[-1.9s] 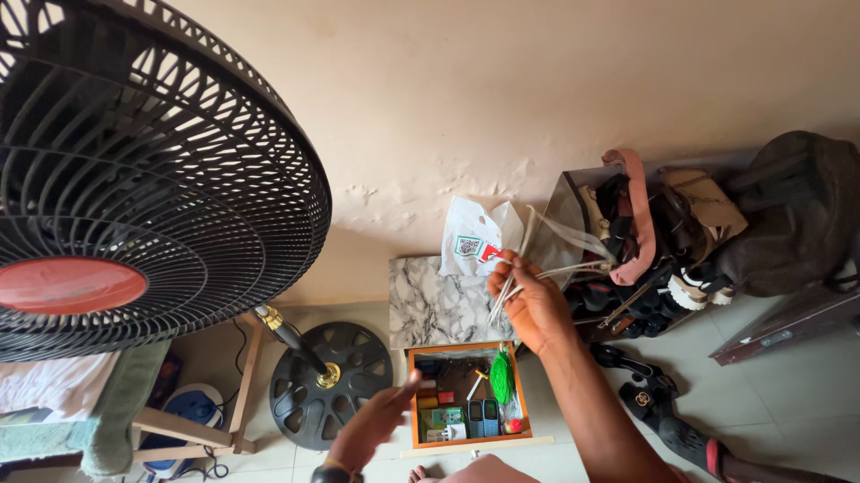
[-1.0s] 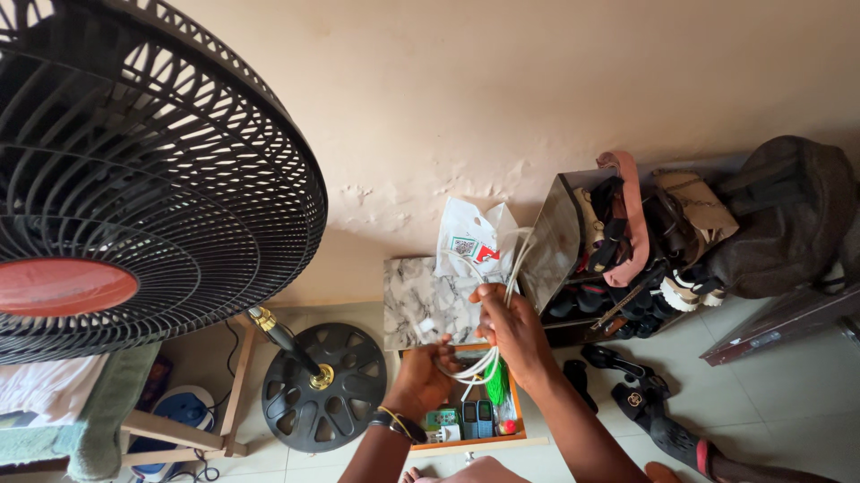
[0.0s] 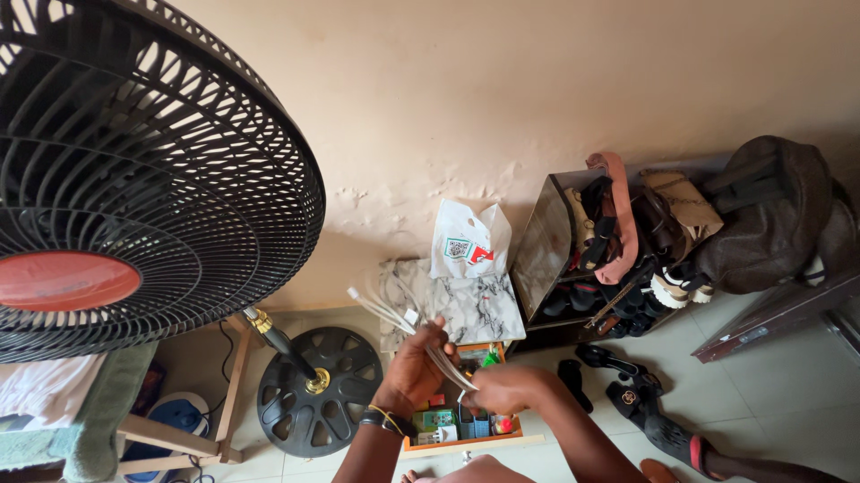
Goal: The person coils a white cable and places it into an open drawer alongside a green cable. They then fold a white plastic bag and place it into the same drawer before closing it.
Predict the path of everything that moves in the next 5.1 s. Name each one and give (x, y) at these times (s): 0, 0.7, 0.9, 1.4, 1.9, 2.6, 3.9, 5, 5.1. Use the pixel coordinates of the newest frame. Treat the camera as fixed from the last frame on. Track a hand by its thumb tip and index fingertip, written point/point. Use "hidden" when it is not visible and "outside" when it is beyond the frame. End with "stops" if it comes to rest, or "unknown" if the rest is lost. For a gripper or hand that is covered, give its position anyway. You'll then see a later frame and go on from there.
white cable: (430, 346) (401, 339) (407, 342) (422, 347) (468, 343) (457, 348) (407, 329) (446, 334) (446, 340)
left hand: (436, 330)/(442, 323) (339, 287)/(352, 305) (331, 290)/(343, 309) (354, 298)/(357, 312) (497, 350)/(471, 338) (476, 351)/(483, 338) (393, 295)/(404, 288) (458, 314)/(460, 312) (449, 311)/(450, 299)
right hand: (468, 403)/(483, 414) (503, 375)/(498, 387) (512, 363)/(505, 380) (533, 327)/(523, 343) (466, 294)/(475, 307) (441, 318)/(445, 303) (451, 347)/(441, 373) (453, 373)/(450, 373) (450, 380)/(446, 381)

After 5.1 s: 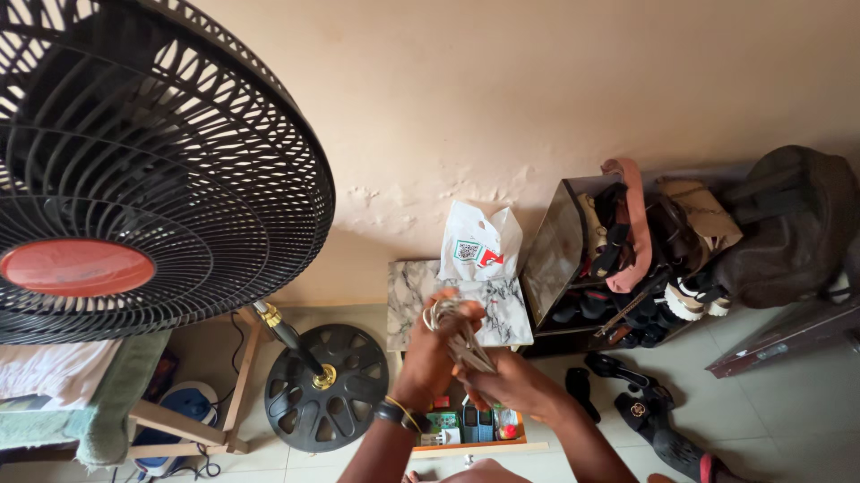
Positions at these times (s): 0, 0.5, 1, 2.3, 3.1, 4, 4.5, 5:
white cable: (460, 338) (459, 349) (461, 350) (460, 353) (467, 340) (450, 363) (440, 381) (450, 441)
left hand: (464, 309)/(464, 297) (446, 308)/(451, 303) (442, 305)/(454, 305) (457, 320)/(470, 307) (477, 331)/(494, 342) (448, 338)/(461, 356) (440, 363)/(448, 367) (455, 419)/(471, 430)
right hand: (463, 378)/(459, 378) (453, 382)/(465, 398) (460, 376)/(462, 391) (470, 364)/(462, 385) (472, 365)/(469, 363) (458, 393)/(454, 388) (446, 425)/(445, 414) (453, 461)/(448, 461)

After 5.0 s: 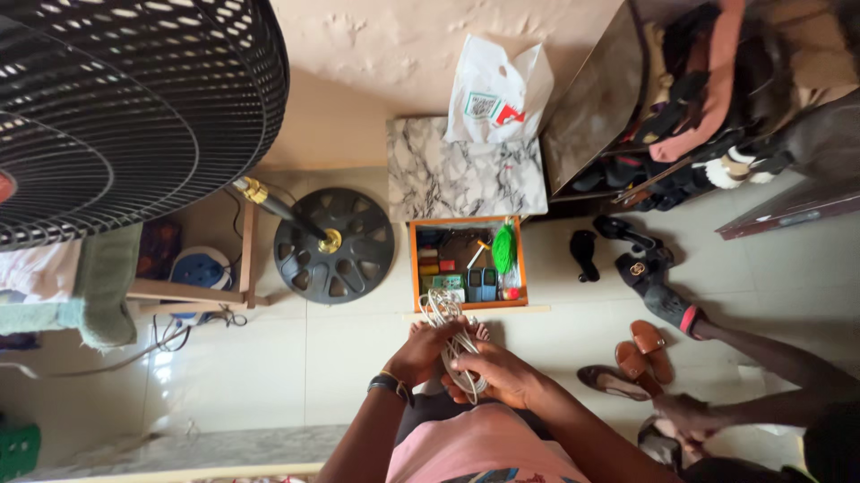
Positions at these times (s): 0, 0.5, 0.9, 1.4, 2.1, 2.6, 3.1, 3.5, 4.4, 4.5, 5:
white cable: (453, 342) (450, 353) (461, 347) (463, 337) (475, 320) (523, 277) (469, 294) (465, 298) (457, 299) (458, 300) (465, 292)
green cord wound on a stick: (504, 248) (504, 248) (504, 248) (504, 248) (504, 248) (504, 248) (504, 248) (498, 242) (495, 250) (499, 251) (531, 277)
left hand: (458, 320)/(476, 330) (456, 335)/(469, 347) (466, 330)/(476, 340) (469, 328)/(477, 337) (482, 323)/(485, 327) (504, 269)/(494, 267) (479, 289)/(482, 294) (472, 290)/(473, 295) (463, 292)/(466, 295) (463, 292)/(466, 296) (471, 289)/(473, 296)
right hand: (456, 364)/(450, 361) (451, 376)/(454, 366) (460, 367)/(459, 373) (458, 356)/(457, 363) (476, 332)/(474, 339) (519, 288)/(520, 294) (492, 300)/(496, 303) (489, 259)/(514, 250) (493, 263)/(512, 256) (496, 262)/(513, 258) (543, 294)/(546, 289)

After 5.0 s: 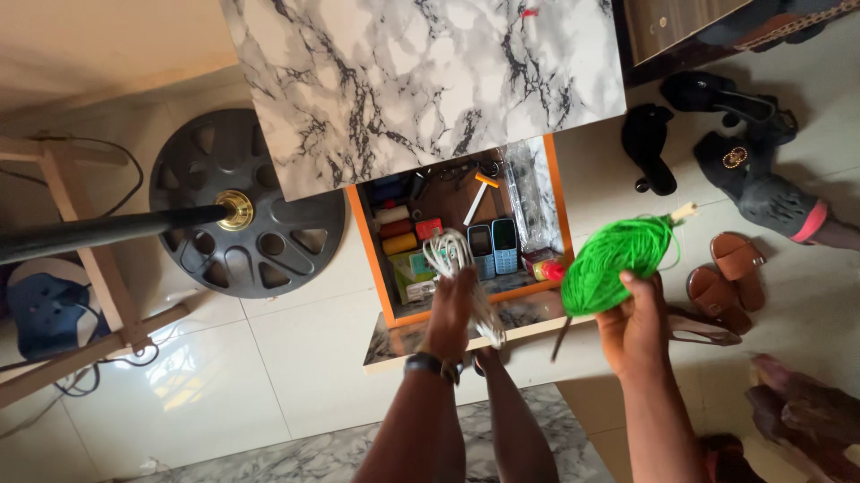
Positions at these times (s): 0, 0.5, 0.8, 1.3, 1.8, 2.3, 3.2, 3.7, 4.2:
white cable: (462, 279) (522, 203) (524, 195) (519, 194) (515, 199) (515, 192) (521, 187) stops
green cord wound on a stick: (615, 264) (613, 266) (602, 260) (547, 195) (536, 191) (533, 189) (534, 189) (522, 195) (532, 194)
left hand: (471, 275)/(478, 282) (525, 202)/(507, 203) (540, 181)/(486, 179) (515, 174)/(507, 167) (505, 184)/(506, 193) (509, 190)/(503, 196) (527, 204)/(506, 196) (513, 205)/(510, 202) (525, 199)/(513, 195)
right hand: (627, 276)/(627, 258) (618, 282)/(622, 266) (599, 273)/(616, 259) (532, 218)/(563, 193) (523, 211)/(552, 186) (526, 210)/(552, 192) (530, 218)/(553, 191) stops

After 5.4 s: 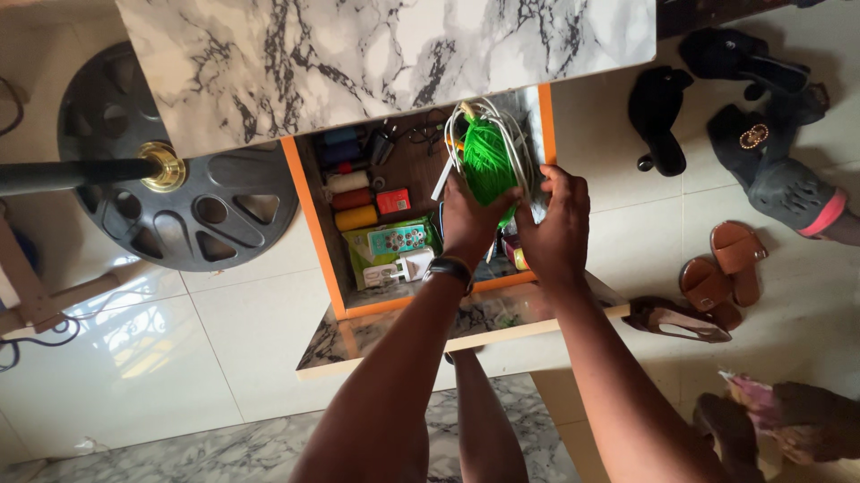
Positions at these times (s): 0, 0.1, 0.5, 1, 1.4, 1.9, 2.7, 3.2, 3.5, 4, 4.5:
white cable: (492, 158) (493, 156) (507, 155) (473, 155) stops
green cord wound on a stick: (488, 164) (491, 162) (507, 164) (473, 165) stops
orange and white razor: (445, 170) (445, 170) (445, 170) (445, 170) (445, 170) (441, 155) (416, 169) (374, 246) (368, 245) (367, 250) (322, 259)
left hand: (513, 189)/(462, 168) (507, 194)/(470, 172) (505, 190)/(492, 175) (492, 200)/(457, 186) (441, 230)/(429, 215) (417, 244)/(411, 231) (340, 243)/(347, 233) (346, 258)/(355, 229) (362, 267)/(369, 244) (375, 277)/(378, 262) (380, 279)/(364, 253)
right hand: (519, 201)/(546, 166) (522, 204)/(546, 167) (526, 204)/(554, 170) (526, 206)/(552, 171) (472, 210)/(474, 197) (425, 173)/(445, 178) (420, 186)/(435, 197) (411, 243)/(412, 233) (410, 239)/(406, 241) (415, 230)/(407, 233) (426, 279)/(429, 257)

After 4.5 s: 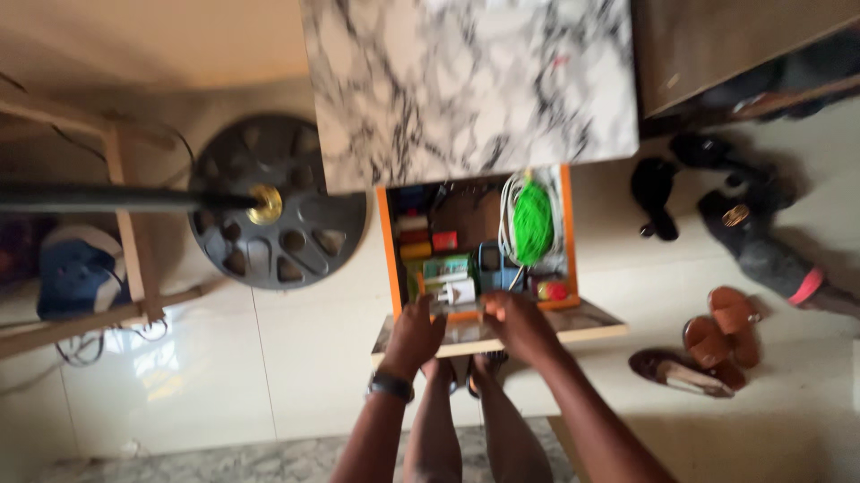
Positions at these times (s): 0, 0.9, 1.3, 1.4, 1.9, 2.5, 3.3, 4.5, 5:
left hand: (442, 315)/(430, 295) (481, 345)/(465, 306) (465, 304)/(447, 281) (456, 300)/(438, 287) (388, 327)/(373, 316) (392, 166)/(360, 139) outside (385, 34)/outside (391, 122)/(387, 116)
right hand: (481, 317)/(483, 300) (513, 340)/(514, 324) (563, 304)/(561, 294) (583, 294)/(576, 291) (591, 299)/(588, 302) (583, 103)/(602, 87) outside (708, 4)/outside (715, 99)/(692, 108)

